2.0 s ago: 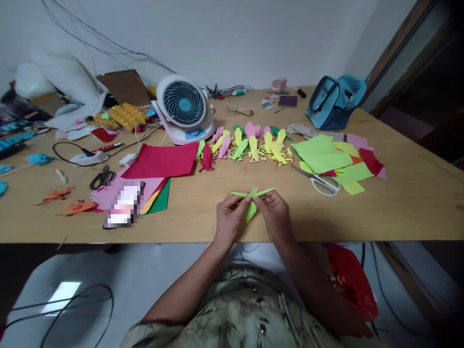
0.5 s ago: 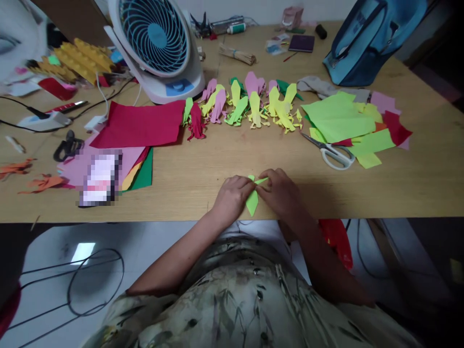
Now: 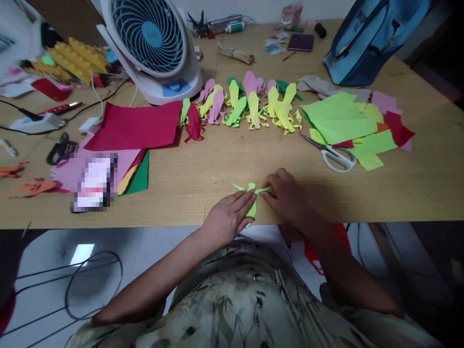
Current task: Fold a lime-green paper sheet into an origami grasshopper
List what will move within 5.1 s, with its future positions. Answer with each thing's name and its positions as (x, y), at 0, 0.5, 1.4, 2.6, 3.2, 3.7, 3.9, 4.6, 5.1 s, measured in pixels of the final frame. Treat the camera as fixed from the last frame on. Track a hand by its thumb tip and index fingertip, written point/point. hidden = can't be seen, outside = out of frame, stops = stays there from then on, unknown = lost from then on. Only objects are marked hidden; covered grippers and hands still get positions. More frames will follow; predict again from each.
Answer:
lime-green origami grasshopper: (252, 198) (251, 207) (252, 209) (252, 209) (252, 209) (252, 209) (251, 209) (250, 212) (249, 215)
left hand: (255, 221)/(259, 198) (257, 237)/(259, 205) (258, 225)/(262, 201) (257, 223)/(260, 202) (258, 222)/(260, 202) (258, 221)/(261, 200) (258, 220)/(262, 201) (257, 220)/(260, 202) (254, 205)/(248, 192)
right hand: (264, 192)/(264, 190) (264, 198)/(268, 202) (264, 195)/(267, 200) (265, 199)/(264, 204) (265, 205)/(265, 212) (268, 211)/(266, 213) (270, 212)/(266, 214) (264, 208)/(267, 211) (265, 210)/(266, 208)

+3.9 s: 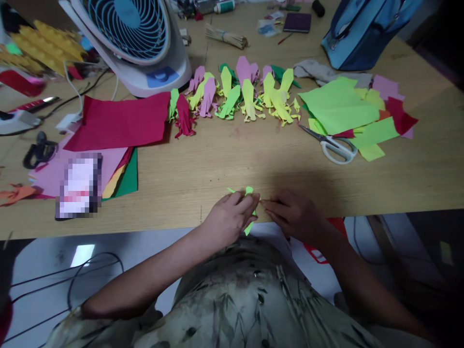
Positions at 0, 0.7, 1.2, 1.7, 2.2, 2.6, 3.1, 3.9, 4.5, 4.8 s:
lime-green origami grasshopper: (249, 207) (249, 210) (248, 212) (251, 214) (249, 217) (247, 221) (246, 216) (246, 214) (244, 219) (246, 215)
left hand: (257, 218)/(261, 197) (256, 218)/(258, 198) (252, 202)/(245, 188) (256, 205)/(256, 192) (256, 204)/(258, 206) (253, 203)/(254, 206) (250, 197)/(249, 200) (252, 200)/(251, 202) (253, 205)/(248, 203) (247, 205)/(250, 197)
right hand: (269, 209)/(265, 211) (263, 205)/(266, 207) (264, 207)/(265, 205) (263, 207)/(264, 206) (263, 210)/(262, 210) (264, 206)/(262, 209) (261, 200)/(259, 205) (257, 198)/(254, 194) (253, 207)/(254, 205) (263, 202)/(254, 202)

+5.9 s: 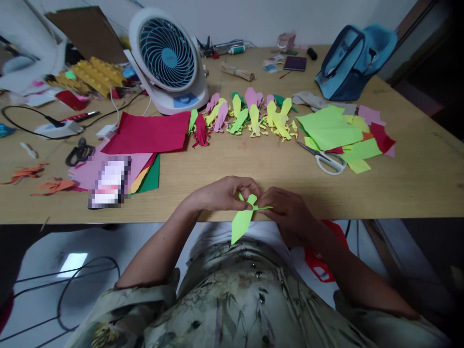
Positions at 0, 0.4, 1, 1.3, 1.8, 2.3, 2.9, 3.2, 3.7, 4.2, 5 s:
lime-green origami grasshopper: (244, 216) (246, 199) (248, 201) (248, 200) (248, 197) (246, 199) (242, 198) (243, 198) (244, 195) (246, 197) (247, 194)
left hand: (250, 209)/(260, 200) (253, 197)/(254, 182) (261, 209)/(257, 206) (265, 204)/(260, 206) (262, 202)/(259, 204) (261, 201)/(255, 203) (259, 202)/(254, 204) (259, 201)/(254, 203) (259, 195)/(254, 201) stops
right hand: (263, 210)/(260, 212) (269, 207)/(262, 208) (271, 212)/(261, 211) (270, 204)/(265, 207) (265, 201)/(265, 202) (261, 197)/(264, 189) (262, 197)/(254, 196) (263, 194)/(262, 196) (263, 194)/(262, 196) (264, 193)/(264, 197) (265, 189)/(260, 189)

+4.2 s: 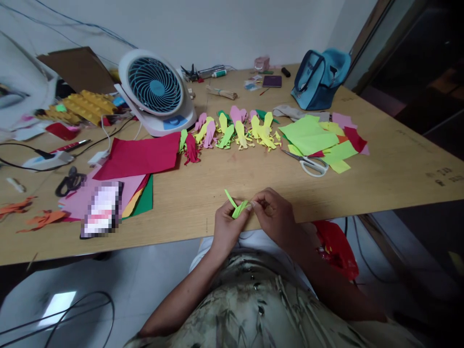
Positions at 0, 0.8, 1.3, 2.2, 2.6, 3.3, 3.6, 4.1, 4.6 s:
left hand: (252, 206)/(249, 212) (252, 204)/(248, 208) (255, 208)/(246, 217) (254, 205)/(247, 212) (254, 205)/(246, 209) (251, 204)/(244, 208) (253, 202)/(249, 201) (246, 202)/(242, 204) (244, 200)/(239, 204)

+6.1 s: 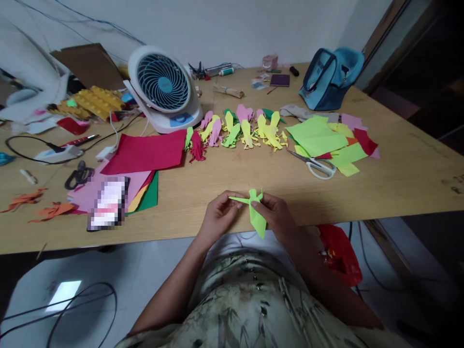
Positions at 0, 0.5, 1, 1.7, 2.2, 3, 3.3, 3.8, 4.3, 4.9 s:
left hand: (244, 204)/(244, 200) (244, 213)/(251, 211) (245, 212)/(253, 212) (242, 213)/(248, 212) (241, 213)/(246, 211) (238, 214)/(246, 211) (241, 213)/(245, 212) (248, 207)/(243, 208) (248, 203)/(241, 206) (247, 215)/(246, 217)
right hand: (249, 205)/(254, 211) (249, 207)/(254, 214) (250, 209)/(256, 216) (249, 208)/(255, 215) (248, 210)/(256, 214) (250, 209)/(258, 214) (250, 209)/(259, 215) (253, 208)/(263, 214) (252, 209)/(260, 215) (253, 211)/(258, 216)

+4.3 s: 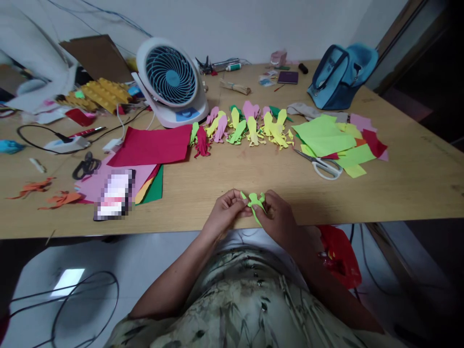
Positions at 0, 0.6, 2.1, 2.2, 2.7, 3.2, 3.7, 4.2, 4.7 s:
left hand: (252, 200)/(244, 202) (251, 212)/(250, 214) (251, 201)/(245, 195) (251, 202)/(246, 197) (243, 205)/(252, 200) (244, 203)/(250, 200) (247, 202)/(248, 203) (250, 196)/(246, 202) (246, 192)/(245, 200)
right hand: (256, 206)/(264, 213) (256, 208)/(262, 213) (254, 207)/(259, 208) (253, 207)/(257, 208) (254, 207)/(259, 212) (251, 204)/(256, 211) (252, 203)/(258, 208) (254, 203)/(257, 206) (253, 202)/(251, 204)

